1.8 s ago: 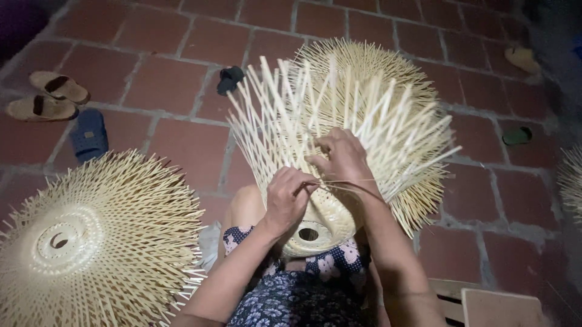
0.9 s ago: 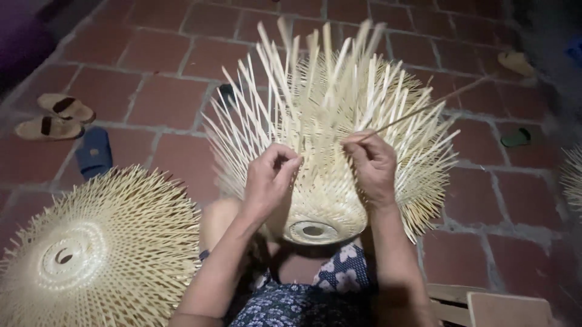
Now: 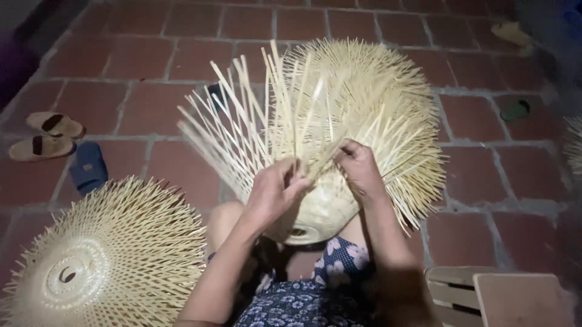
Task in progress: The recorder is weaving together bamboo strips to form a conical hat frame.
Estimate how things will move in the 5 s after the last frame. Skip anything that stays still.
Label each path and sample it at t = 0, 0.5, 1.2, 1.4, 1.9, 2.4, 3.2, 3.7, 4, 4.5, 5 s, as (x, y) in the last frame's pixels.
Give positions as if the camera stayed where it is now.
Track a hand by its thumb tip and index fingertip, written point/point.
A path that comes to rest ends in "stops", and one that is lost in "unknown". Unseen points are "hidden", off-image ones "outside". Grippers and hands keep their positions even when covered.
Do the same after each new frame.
left hand: (310, 183)/(304, 185) (307, 185)/(305, 183) (307, 187)/(300, 180) (307, 187)/(306, 179) (307, 183)/(305, 177) (309, 181)/(298, 176) (293, 162)/(290, 152) (307, 195)/(305, 158) (306, 198)/(302, 177) (305, 196)/(298, 182) (298, 186)/(292, 179)
right hand: (333, 153)/(331, 153) (324, 153)/(328, 142) (330, 164)/(326, 157) (325, 156)/(332, 134) (307, 164)/(313, 155) (318, 155)/(320, 143) (323, 152)/(325, 149) (322, 153)/(320, 152) (317, 176)/(314, 163) (307, 175)/(303, 166) (308, 174)/(308, 170)

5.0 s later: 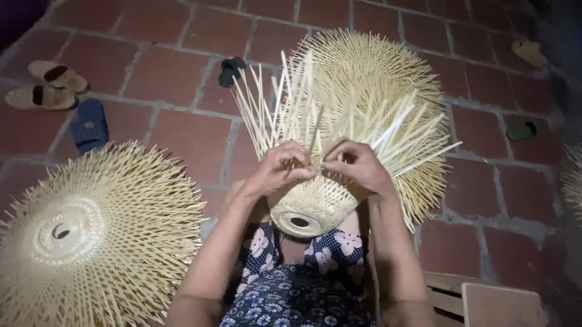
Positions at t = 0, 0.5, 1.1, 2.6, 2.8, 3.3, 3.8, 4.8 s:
woven bamboo hat frame: (323, 161) (324, 160) (324, 163) (327, 162) (328, 161) (327, 160) (328, 147) (322, 161)
left hand: (312, 177)/(307, 170) (313, 167)/(320, 150) (316, 170)/(316, 167) (324, 164)/(321, 155) (321, 160)/(317, 151) (322, 163)/(321, 163) (308, 156)/(307, 153) (303, 155)/(301, 153)
right hand: (326, 167)/(326, 163) (328, 166)/(326, 159) (323, 154)/(325, 147) (332, 160)/(337, 154) (327, 163)/(331, 156) (321, 145)/(328, 127) (315, 151)/(317, 129) (313, 151)/(316, 149)

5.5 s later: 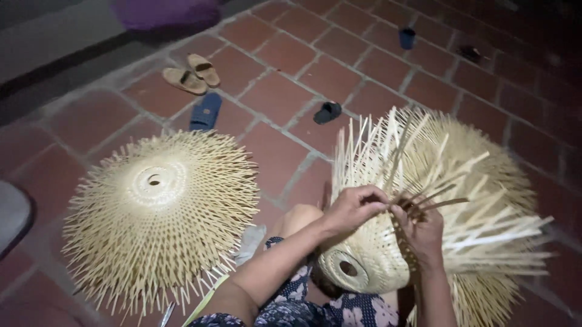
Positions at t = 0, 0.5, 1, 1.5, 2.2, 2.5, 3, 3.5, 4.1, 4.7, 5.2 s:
woven bamboo hat frame: (391, 218) (400, 221) (397, 216) (395, 227) (394, 231) (395, 233) (394, 234) (392, 233) (388, 229) (399, 228) (390, 228)
left hand: (385, 208)/(387, 204) (388, 210)/(395, 200) (382, 210)/(382, 202) (383, 224)/(385, 202) (381, 226)/(379, 219) (382, 232)/(388, 229) (385, 223)/(385, 223) (386, 224)/(390, 221) (373, 216)/(372, 213) (376, 213)/(377, 207) (378, 218)/(374, 196)
right hand: (394, 207)/(401, 198) (390, 214)/(397, 205) (432, 220)/(433, 217) (411, 220)/(412, 217) (412, 219)/(412, 202) (396, 215)/(411, 195) (401, 221)/(404, 218) (382, 213)/(388, 217) (382, 210)/(387, 212) (409, 231)/(410, 227) (394, 222)/(392, 221)

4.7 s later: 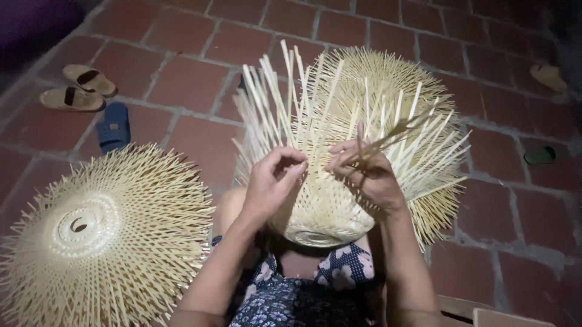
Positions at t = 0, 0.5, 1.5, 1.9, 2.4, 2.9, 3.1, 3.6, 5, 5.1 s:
left hand: (303, 167)/(304, 161) (311, 170)/(301, 150) (309, 169)/(309, 164) (310, 168)/(313, 160) (305, 165)/(317, 168) (315, 172)/(324, 170) (323, 169)/(332, 167) (316, 160)/(328, 148) (338, 170)/(348, 160) (333, 170)/(338, 159)
right hand: (336, 172)/(335, 168) (325, 168)/(324, 168) (319, 173)/(320, 169) (318, 165)/(318, 155) (321, 166)/(326, 156) (334, 162)/(334, 153) (334, 161)/(332, 157) (337, 173)/(335, 164) (344, 170)/(347, 163) (352, 169)/(351, 162)

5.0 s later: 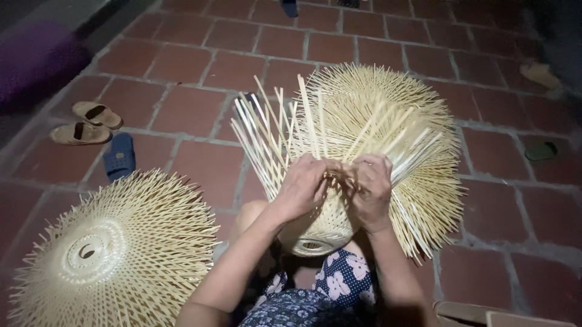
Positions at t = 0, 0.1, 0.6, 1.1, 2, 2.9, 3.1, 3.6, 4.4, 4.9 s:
woven bamboo hat frame: (326, 186) (326, 185) (328, 187) (330, 184) (339, 180) (338, 180) (336, 181) (338, 180) (341, 179) (329, 160)
left hand: (330, 175)/(337, 164) (326, 175)/(330, 164) (329, 184)/(330, 163) (330, 172)/(339, 151) (339, 170)/(348, 163) (344, 188)/(349, 152) (337, 188)/(345, 153) (350, 189)/(348, 157) (342, 177)/(349, 169) (316, 144)/(322, 136)
right hand: (336, 174)/(338, 167) (345, 172)/(344, 166) (344, 173)/(344, 168) (340, 183)/(346, 173) (361, 177)/(358, 171) (357, 181)/(361, 175) (359, 181)/(362, 175) (358, 185)/(361, 180) (396, 181)/(403, 170) (391, 185)/(396, 177)

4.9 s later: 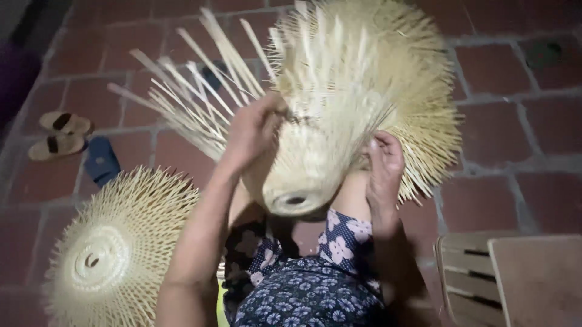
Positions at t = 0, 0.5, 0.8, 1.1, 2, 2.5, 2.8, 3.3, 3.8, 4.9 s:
woven bamboo hat frame: (296, 132) (116, 119) (98, 237) (105, 254) (117, 248) stops
woven bamboo hat frame: (396, 127) (396, 127) (396, 127) (396, 127) (396, 127) (366, 104) (348, 89) (324, 70) (375, 108) (245, 121)
left hand: (279, 117)/(283, 107) outside (25, 322)/(41, 311) (98, 308)/(98, 307) (255, 183)/(245, 175) (245, 189)/(237, 183) (254, 187)/(245, 179) (258, 183)/(248, 174) (254, 184)/(246, 175) (319, 108)/(318, 101)
right hand: (371, 143)/(376, 134) (358, 154)/(358, 147) (351, 154)/(352, 148) (354, 152)/(353, 145) (407, 127)/(404, 124) unknown

